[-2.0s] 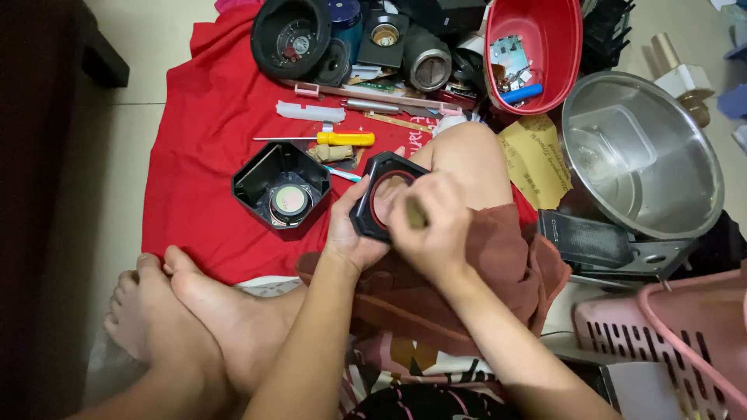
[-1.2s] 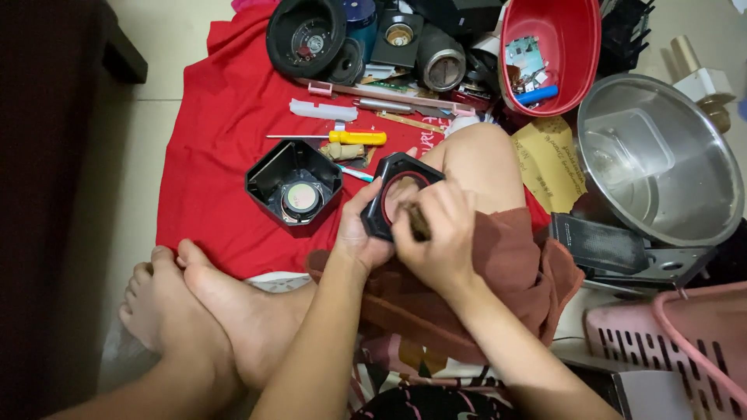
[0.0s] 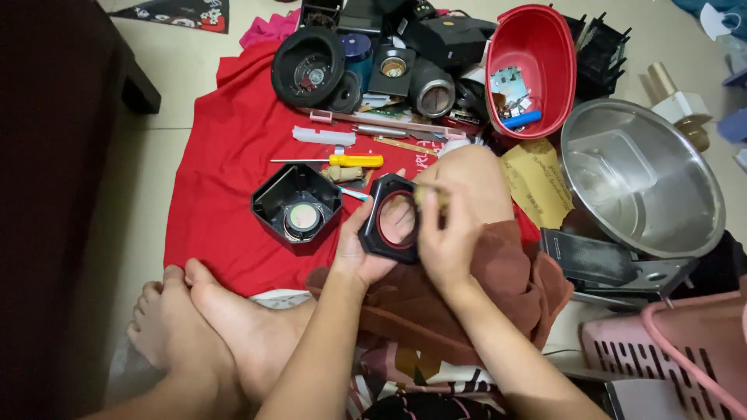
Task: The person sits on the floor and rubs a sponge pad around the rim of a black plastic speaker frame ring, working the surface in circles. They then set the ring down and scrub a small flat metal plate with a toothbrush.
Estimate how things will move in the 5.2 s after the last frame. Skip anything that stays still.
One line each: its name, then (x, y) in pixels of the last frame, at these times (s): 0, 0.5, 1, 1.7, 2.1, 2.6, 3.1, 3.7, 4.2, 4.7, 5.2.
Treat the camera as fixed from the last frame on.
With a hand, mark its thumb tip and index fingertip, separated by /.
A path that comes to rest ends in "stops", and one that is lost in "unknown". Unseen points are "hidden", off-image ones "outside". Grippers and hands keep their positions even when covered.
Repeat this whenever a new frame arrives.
small yellow sanding pad: (430, 196) (436, 192) (455, 198) (410, 220) (438, 218) (422, 225) (417, 181) (411, 181) (398, 188) (403, 187) (382, 197)
left hand: (371, 196)/(397, 196) (380, 209)/(407, 207) (390, 229)/(401, 209) (369, 203)/(400, 202) (344, 187)/(374, 191) (350, 198)/(373, 201) (366, 194)/(390, 186) (376, 201)/(401, 193) (384, 216)/(388, 207) (361, 195)/(397, 193) (349, 183)/(401, 192)
right hand: (427, 192)/(426, 186) (437, 191)/(437, 182) (451, 190)/(451, 183) (417, 205)/(418, 205) (412, 176)/(435, 173) (408, 218)/(420, 221) (405, 179)/(415, 168) (403, 178)/(401, 174) (391, 184)/(391, 178) (407, 175)/(402, 175) (380, 194)/(379, 189)

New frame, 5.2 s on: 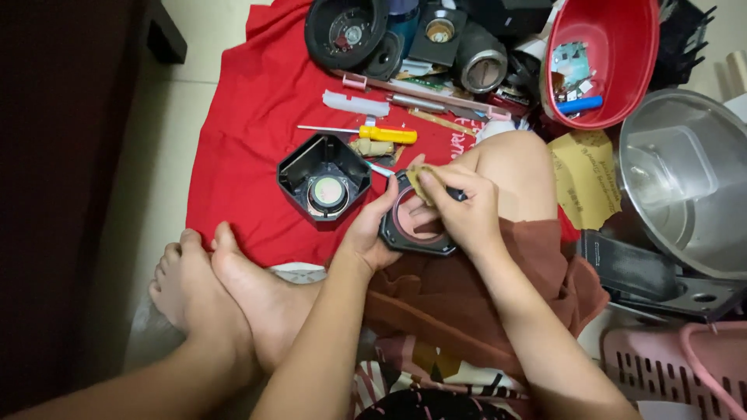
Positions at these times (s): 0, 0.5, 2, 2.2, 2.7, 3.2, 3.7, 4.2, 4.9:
black speaker frame ring: (420, 215) (417, 211) (408, 185) (409, 183) (408, 182) (407, 183) (407, 186) (409, 199) (409, 201)
small yellow sanding pad: (419, 182) (435, 176) (417, 200) (420, 198) (418, 199) (423, 197) (410, 198) (426, 169) (434, 175)
left hand: (386, 164)/(439, 178) (380, 163)/(437, 177) (371, 165)/(388, 171) (371, 167)/(388, 175) (370, 165)/(388, 171) (370, 164)/(390, 172) (369, 166)/(393, 172) (372, 165)/(412, 175) (378, 167)/(392, 179)
right hand: (417, 179)/(418, 174) (436, 170)/(429, 175) (400, 187)/(403, 199) (401, 188)/(405, 205) (401, 195)/(403, 192) (409, 193)/(410, 197) (407, 191)/(401, 191) (434, 168)/(426, 130) (444, 170)/(443, 147)

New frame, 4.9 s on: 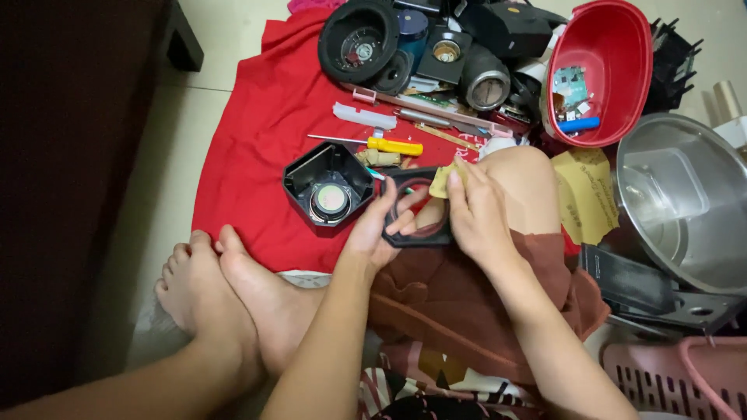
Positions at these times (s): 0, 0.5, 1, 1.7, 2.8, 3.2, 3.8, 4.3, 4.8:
black speaker frame ring: (418, 207) (415, 200) (422, 215) (417, 204) (418, 204) (418, 207) (414, 220) (417, 221) (420, 223)
small yellow sanding pad: (444, 182) (441, 203) (442, 167) (449, 201) (451, 204) (455, 201) (431, 203) (443, 197) (445, 200)
left hand: (388, 172)/(402, 185) (377, 177)/(395, 183) (393, 183)/(408, 191) (379, 170)/(407, 182) (390, 173)/(403, 186) (388, 179)/(403, 194) (366, 175)/(414, 196) (376, 171)/(420, 202) (379, 169)/(421, 204)
right hand: (453, 177)/(452, 154) (446, 197)/(445, 174) (453, 160)/(443, 145) (458, 179)/(475, 224) (455, 183)/(470, 221) (466, 182)/(476, 218) (446, 184)/(424, 172) (459, 177)/(441, 163) (453, 180)/(438, 164)

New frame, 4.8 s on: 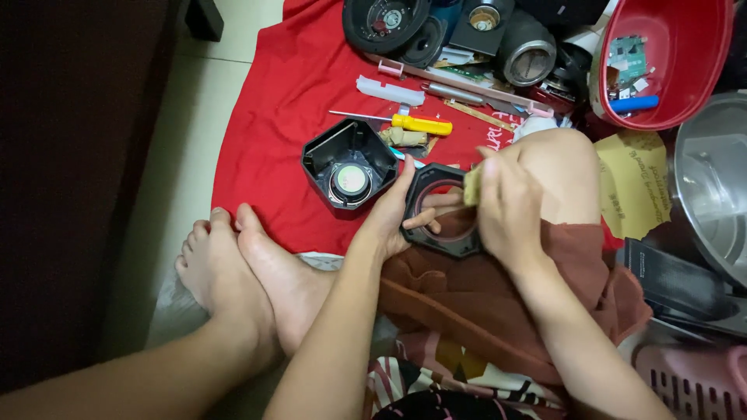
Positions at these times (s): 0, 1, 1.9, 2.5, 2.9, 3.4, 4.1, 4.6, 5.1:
black speaker frame ring: (444, 210) (441, 209) (463, 187) (444, 205) (442, 206) (443, 207) (440, 210) (441, 211) (446, 215)
small yellow sanding pad: (473, 186) hidden (490, 172) (475, 183) (465, 191) (459, 192) (451, 197) (464, 186) (454, 189)
left hand: (403, 150)/(446, 189) (415, 157)/(438, 190) (415, 157)/(444, 173) (418, 152)/(440, 189) (415, 153)/(440, 185) (417, 151)/(437, 191) (408, 152)/(435, 191) (412, 151)/(441, 189) (433, 162)/(444, 189)
right hand: (483, 164)/(468, 146) (465, 176)/(455, 158) (505, 154)/(496, 145) (486, 160)/(465, 166) (467, 167)/(463, 182) (465, 171)/(450, 166) (454, 178)/(442, 164) (473, 167)/(460, 156) (459, 178)/(448, 166)

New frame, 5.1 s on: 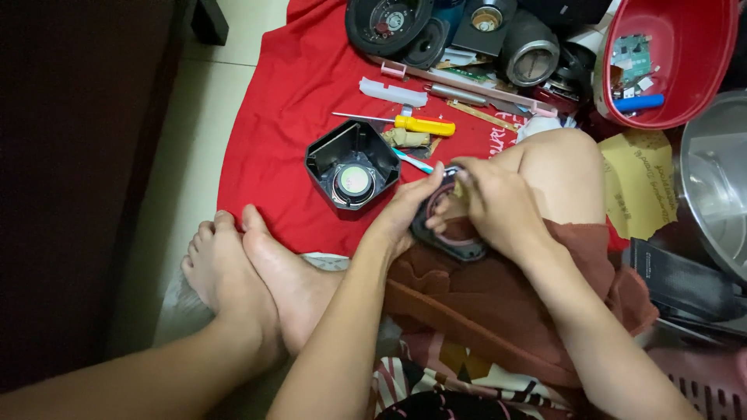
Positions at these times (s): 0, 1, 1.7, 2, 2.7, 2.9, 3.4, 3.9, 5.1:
black speaker frame ring: (452, 215) (441, 212) stops
small yellow sanding pad: (460, 189) hidden (433, 176) (435, 177) (445, 172) (440, 175) (436, 179) (444, 175) (432, 182)
left hand: (439, 162)/(450, 189) (416, 147)/(413, 206) (414, 152)/(421, 195) (414, 151)/(421, 200) (415, 144)/(410, 201) stops
right hand: (465, 178)/(454, 166) (450, 157)/(449, 133) (435, 162)/(440, 158) (438, 163)/(444, 167) (450, 157)/(457, 160) (440, 158)/(453, 163) (434, 165)/(448, 168) (443, 157)/(460, 165) (429, 169)/(445, 173)

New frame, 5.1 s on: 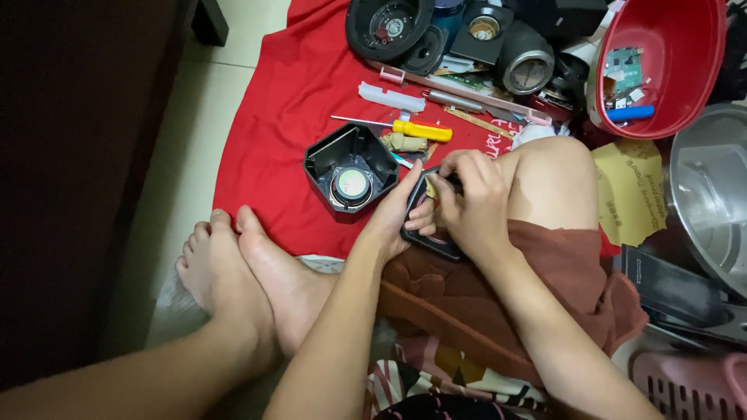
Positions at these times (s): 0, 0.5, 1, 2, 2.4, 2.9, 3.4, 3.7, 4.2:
black speaker frame ring: (434, 215) (450, 195) (449, 220) (458, 202) (438, 215) (434, 210) stops
small yellow sanding pad: (431, 187) (467, 165) (458, 186) (435, 208) (425, 219) (412, 222) (412, 231) (411, 234) (411, 227)
left hand: (415, 154)/(410, 207) (402, 152)/(444, 179) (418, 153)/(439, 201) (409, 118)/(464, 159) (410, 156)/(443, 189) (384, 149)/(440, 173) (403, 153)/(429, 185) (395, 174)/(442, 154) (401, 178)/(444, 154)
right hand: (427, 174)/(443, 179) (475, 148)/(486, 152) (452, 172)/(467, 169) (424, 237)/(420, 238) (420, 205)/(429, 207) (412, 215)/(416, 214) (415, 222)/(419, 227) (413, 228)/(421, 237) (415, 220)/(422, 234)

